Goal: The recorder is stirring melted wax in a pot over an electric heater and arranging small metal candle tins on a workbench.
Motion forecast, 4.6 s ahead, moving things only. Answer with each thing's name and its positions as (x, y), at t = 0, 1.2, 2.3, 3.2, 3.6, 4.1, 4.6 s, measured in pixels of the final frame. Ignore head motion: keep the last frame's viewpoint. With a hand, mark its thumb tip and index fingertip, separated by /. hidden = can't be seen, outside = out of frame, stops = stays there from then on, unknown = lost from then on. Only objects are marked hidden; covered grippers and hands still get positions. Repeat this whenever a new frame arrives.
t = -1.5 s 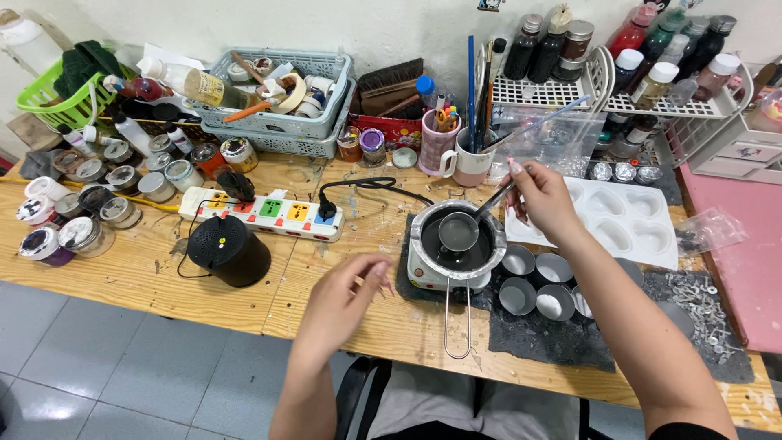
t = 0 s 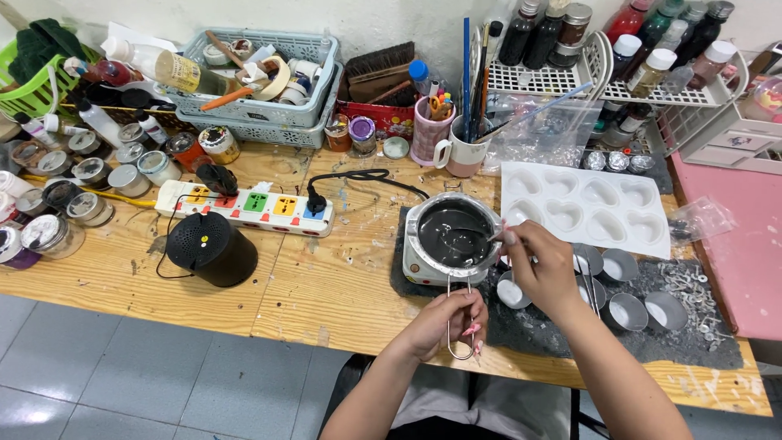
metal spoon: (489, 237) (492, 243) (491, 237) (500, 227) (502, 225) (516, 224) (498, 245)
right hand: (507, 233)/(502, 234) (526, 229)/(511, 236) (510, 231)/(499, 236) (560, 219)/(536, 227) (550, 218)/(529, 224) (566, 226)/(551, 228) (510, 253)/(513, 249)

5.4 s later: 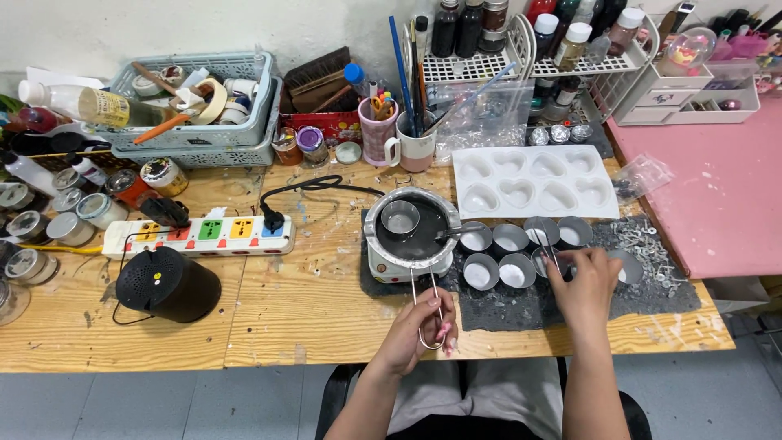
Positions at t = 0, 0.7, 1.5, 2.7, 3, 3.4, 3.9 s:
metal tweezers: (549, 253) (476, 207) hidden (438, 265) (467, 215) (564, 189) (668, 230)
small metal candle tin: (400, 219) (400, 219) (401, 234) (423, 243) (440, 217) (512, 197) (615, 229)
left hand: (435, 297)/(446, 308) (445, 309)/(456, 319) stops
right hand: (547, 267)/(563, 260) (484, 200)/(483, 202) (422, 232)/(408, 214) (462, 286)/(457, 289) (482, 210)/(476, 192) (572, 176)/(574, 159) (676, 223)/(680, 216)

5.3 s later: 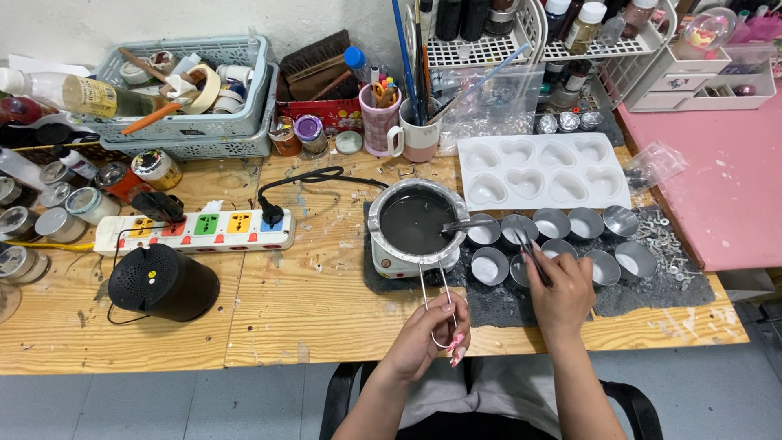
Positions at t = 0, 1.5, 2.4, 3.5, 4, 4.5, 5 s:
left hand: (450, 303)/(460, 317) (417, 286)/(439, 308) (397, 282)/(425, 310) (373, 281)/(418, 294) (347, 281)/(370, 276) (328, 230)/(343, 234) (323, 210)/(343, 217)
right hand: (527, 259)/(535, 250) (488, 210)/(475, 220) (474, 227)/(469, 217) (494, 228)/(492, 220) (475, 226)/(474, 221) (479, 224)/(469, 226) (485, 211)/(473, 215)

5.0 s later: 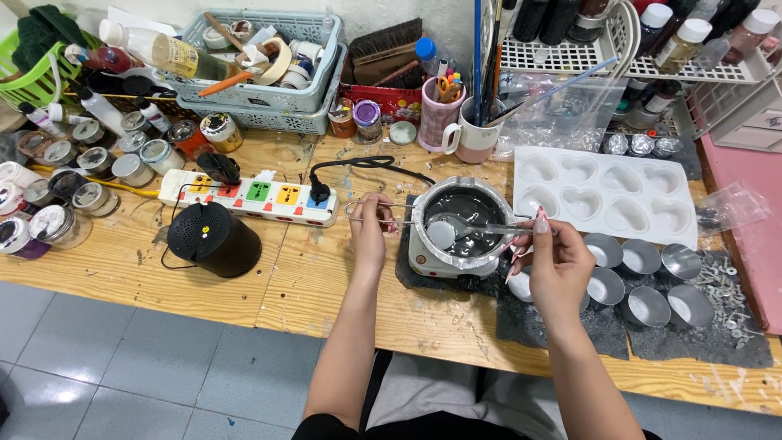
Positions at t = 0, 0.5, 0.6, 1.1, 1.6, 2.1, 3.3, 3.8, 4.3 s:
metal spoon: (501, 229) (509, 221) (501, 221) (500, 245) (492, 257) (497, 244) outside (526, 214) (503, 235)
left hand: (371, 195)/(389, 205) (373, 197)/(389, 205) (373, 197)/(389, 205) (374, 199)/(388, 206) (374, 201)/(389, 207) (375, 202)/(390, 207) (368, 203)/(381, 211) (370, 212)/(385, 218) (371, 214)/(386, 217)
right hand: (541, 223)/(527, 225) (554, 218)/(541, 219) (559, 215)/(546, 216) (553, 251)/(542, 248) (543, 281)/(539, 278) (562, 243)/(543, 246) outside (584, 235)/(573, 228) (538, 228)/(522, 230)

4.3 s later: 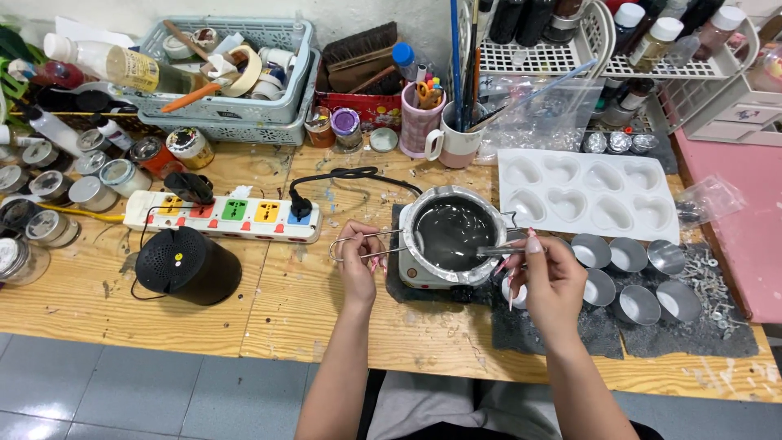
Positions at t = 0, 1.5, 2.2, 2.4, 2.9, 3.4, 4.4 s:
metal spoon: (495, 251) (477, 273) (490, 256) (510, 254) (770, 295) (742, 275) (492, 249)
right hand: (530, 243)/(514, 245) (526, 306)/(520, 304) (562, 250)/(541, 253) (592, 251)/(570, 255) outside outside/(777, 307) (544, 241)/(522, 247)

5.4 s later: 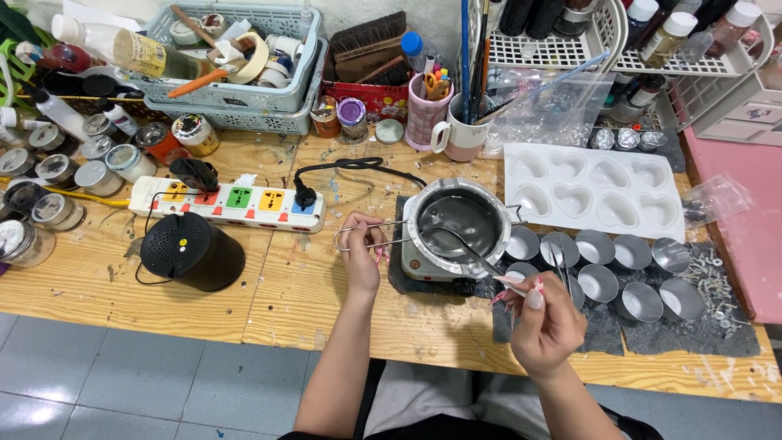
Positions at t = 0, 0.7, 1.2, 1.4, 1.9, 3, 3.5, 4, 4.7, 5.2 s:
metal spoon: (479, 259) (473, 265) (474, 264) (482, 252) (486, 245) (775, 298) (504, 245) (483, 239) (483, 248) (497, 249)
right hand: (534, 289)/(522, 281) (519, 304)/(510, 302) (527, 304)/(513, 300) (553, 269)/(531, 266) (562, 255)/(537, 254) outside (574, 267)/(562, 257) (552, 239)/(531, 241) (521, 265)/(513, 261) (605, 280)/(616, 275)

